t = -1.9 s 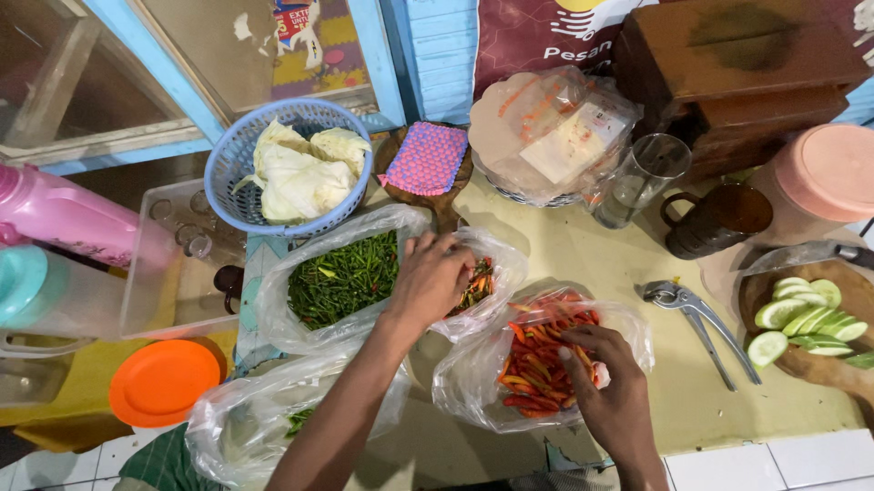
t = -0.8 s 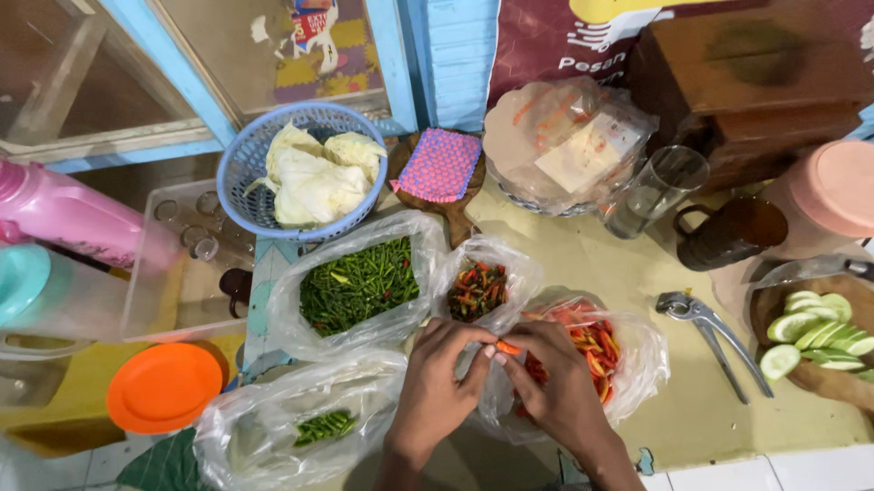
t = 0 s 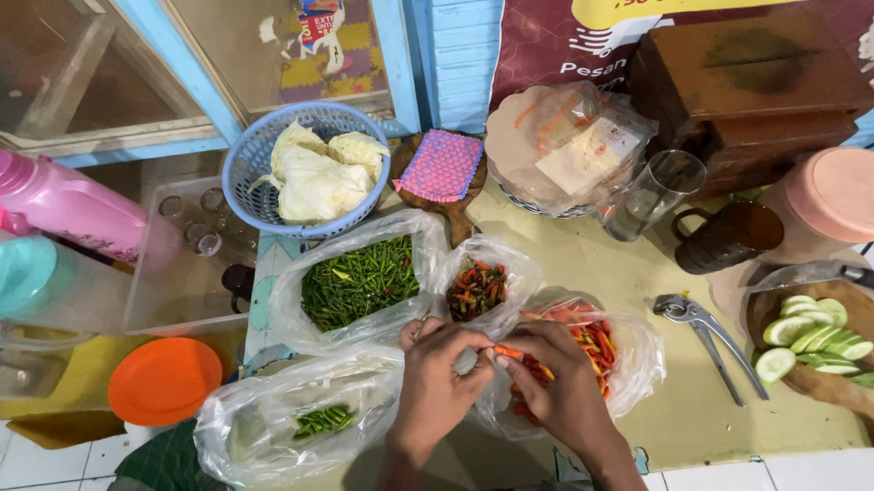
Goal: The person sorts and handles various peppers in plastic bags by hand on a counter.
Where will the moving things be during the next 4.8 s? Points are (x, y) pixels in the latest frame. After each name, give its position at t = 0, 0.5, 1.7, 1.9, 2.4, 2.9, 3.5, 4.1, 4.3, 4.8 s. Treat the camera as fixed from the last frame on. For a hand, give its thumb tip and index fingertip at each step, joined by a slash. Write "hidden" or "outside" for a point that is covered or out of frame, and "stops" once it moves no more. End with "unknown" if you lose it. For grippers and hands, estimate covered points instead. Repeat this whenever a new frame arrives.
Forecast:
thin red chili pepper: hidden hidden hidden (478, 278) (508, 333) (520, 346) (520, 352) (517, 356) hidden hidden
left hand: (486, 358)/(487, 344) (455, 320)/(456, 311) (469, 288)/(473, 282) (477, 284)/(476, 275) (498, 332)/(499, 327) (495, 347)/(487, 325) (494, 357)/(493, 344) (479, 338)/(481, 329) (453, 312)/(455, 302) (452, 285)/(455, 280)
right hand: (505, 368)/(504, 343) (526, 358)/(523, 351) (572, 366)/(570, 353) (567, 366)/(567, 349) (511, 349)/(520, 326) (513, 359)/(516, 338) (517, 366)/(515, 346) (515, 367)/(514, 361) (544, 363)/(547, 351) (569, 361)/(575, 345)

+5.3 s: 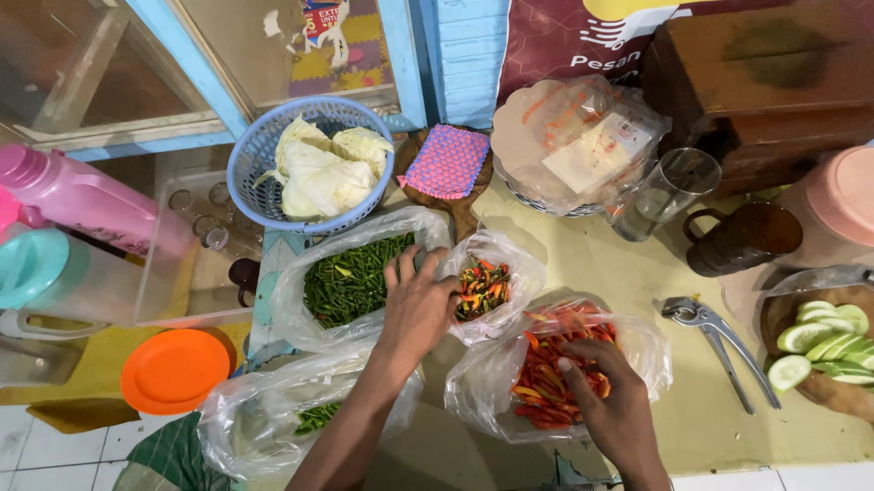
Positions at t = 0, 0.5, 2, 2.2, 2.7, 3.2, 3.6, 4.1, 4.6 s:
left hand: (455, 301)/(458, 291) (454, 299)/(454, 293) (473, 332)/(474, 327) (457, 302)/(452, 298) (473, 309)/(462, 298) (458, 314)/(460, 305) (481, 345)/(487, 338) (482, 356)/(482, 344) (482, 357)/(478, 345)
right hand: (564, 364)/(568, 349) (551, 369)/(552, 352) (533, 363)/(534, 342) (568, 361)/(573, 338) (567, 361)/(578, 332) (549, 359)/(556, 337) (508, 359)/(506, 333) (499, 359)/(497, 342) (497, 362)/(497, 342)

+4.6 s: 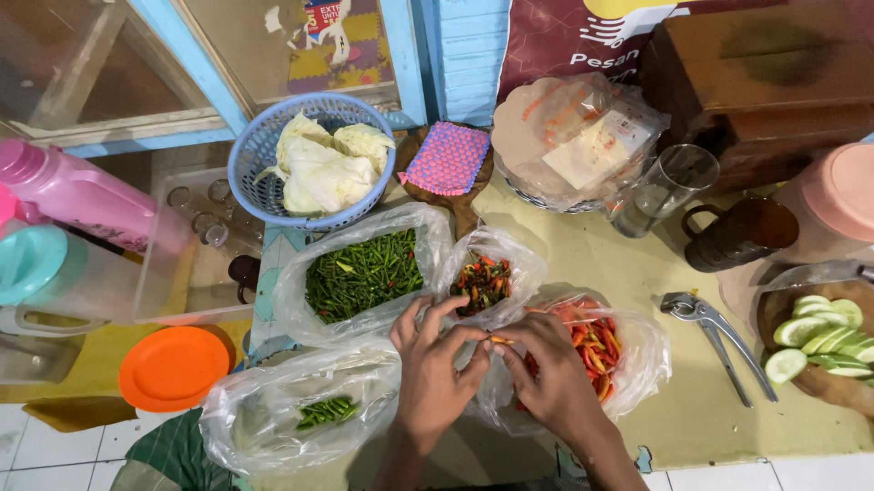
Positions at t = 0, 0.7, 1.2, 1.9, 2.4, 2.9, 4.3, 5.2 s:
left hand: (484, 349)/(480, 337) (478, 353)/(480, 344) (487, 352)/(487, 345) (472, 290)/(467, 283) (461, 261)/(481, 248) (462, 268)/(469, 263) (481, 366)/(480, 351) (467, 326)/(465, 317)
right hand: (499, 353)/(499, 334) (501, 353)/(499, 348) (519, 353)/(510, 351) (579, 370)/(590, 342) (585, 369)/(586, 346) (577, 371)/(579, 350) (504, 363)/(504, 351) (579, 365)/(580, 349)

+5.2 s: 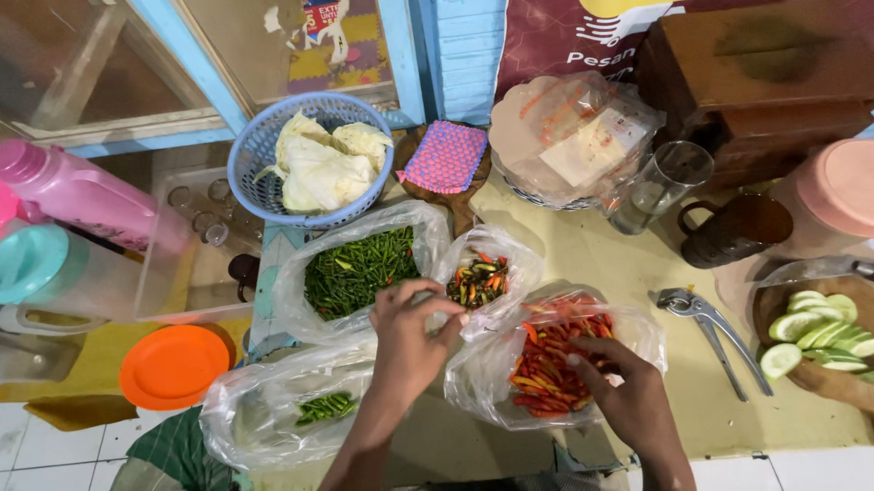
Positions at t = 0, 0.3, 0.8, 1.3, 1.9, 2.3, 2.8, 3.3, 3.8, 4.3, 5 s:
yellow-green chili pepper: hidden hidden hidden (499, 296) (519, 337) (516, 342) (515, 349) hidden hidden hidden hidden
left hand: (463, 324)/(461, 315) (471, 294)/(469, 283) (478, 275)/(480, 265) (497, 310)/(490, 296) (504, 339)/(497, 327) (495, 345)/(494, 335) (492, 350)/(490, 343) (466, 289)/(460, 281) (463, 262)/(460, 252) (470, 276)/(466, 270) (475, 337)/(469, 332)
right hand: (574, 361)/(575, 345) (575, 364)/(575, 344) (576, 371)/(578, 351) (533, 355)/(537, 330) (511, 349)/(514, 330) (512, 352)/(512, 339) (525, 350)/(516, 353) (580, 355)/(578, 350) (584, 358)/(587, 337) (554, 353)/(556, 338) (495, 352)/(496, 333)

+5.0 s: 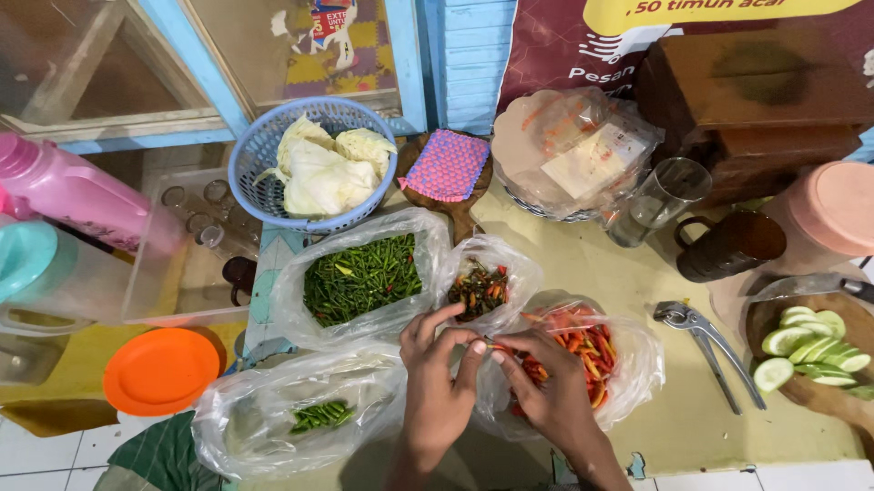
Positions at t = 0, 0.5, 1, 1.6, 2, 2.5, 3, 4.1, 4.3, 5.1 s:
light orange chili pepper: hidden hidden hidden hidden hidden hidden (468, 299) (478, 343) (480, 351) hidden
left hand: (481, 344)/(475, 338) (474, 354)/(472, 340) (477, 360)/(481, 359) (453, 312)/(449, 307) (464, 291)/(474, 273) (496, 285)/(495, 279) (462, 291)/(462, 282) (468, 348)/(467, 340) (467, 353)/(466, 345) (466, 287)/(469, 281)
right hand: (499, 360)/(501, 341) (493, 357)/(496, 341) (499, 361)/(492, 355) (553, 357)/(550, 350) (576, 362)/(577, 348) (570, 365)/(570, 355) (525, 351)/(529, 337) (485, 353)/(488, 338) (491, 360)/(487, 349) (565, 364)/(573, 346)

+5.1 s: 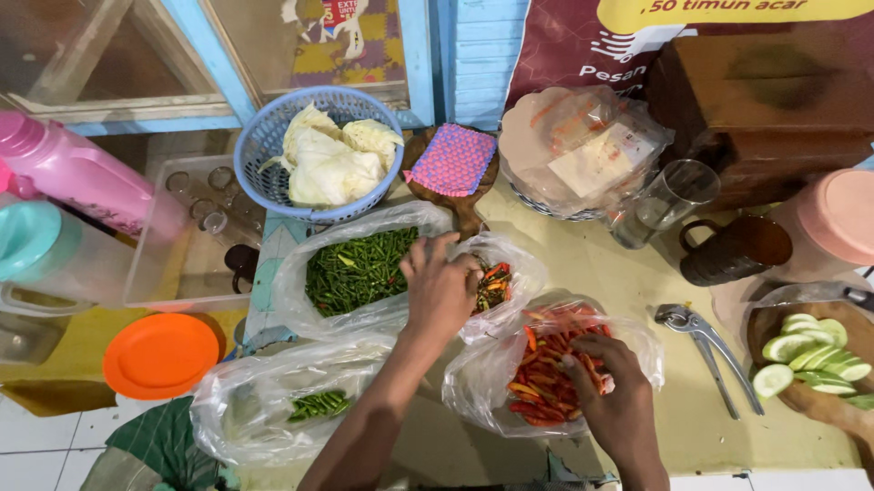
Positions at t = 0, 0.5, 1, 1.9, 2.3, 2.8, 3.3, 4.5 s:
left hand: (472, 281)/(475, 276) (484, 275)/(474, 266) (483, 302)/(483, 299) (463, 304)/(462, 297) (492, 306)/(478, 302) (492, 358)/(476, 346) (498, 364)/(475, 349) (482, 293)/(474, 280)
right hand: (568, 362)/(577, 344) (559, 365)/(570, 343) (528, 346)/(540, 324) (534, 352)/(538, 336) (620, 347)/(646, 326) (599, 333)/(611, 316) (536, 351)/(537, 333) (537, 314)/(545, 296)

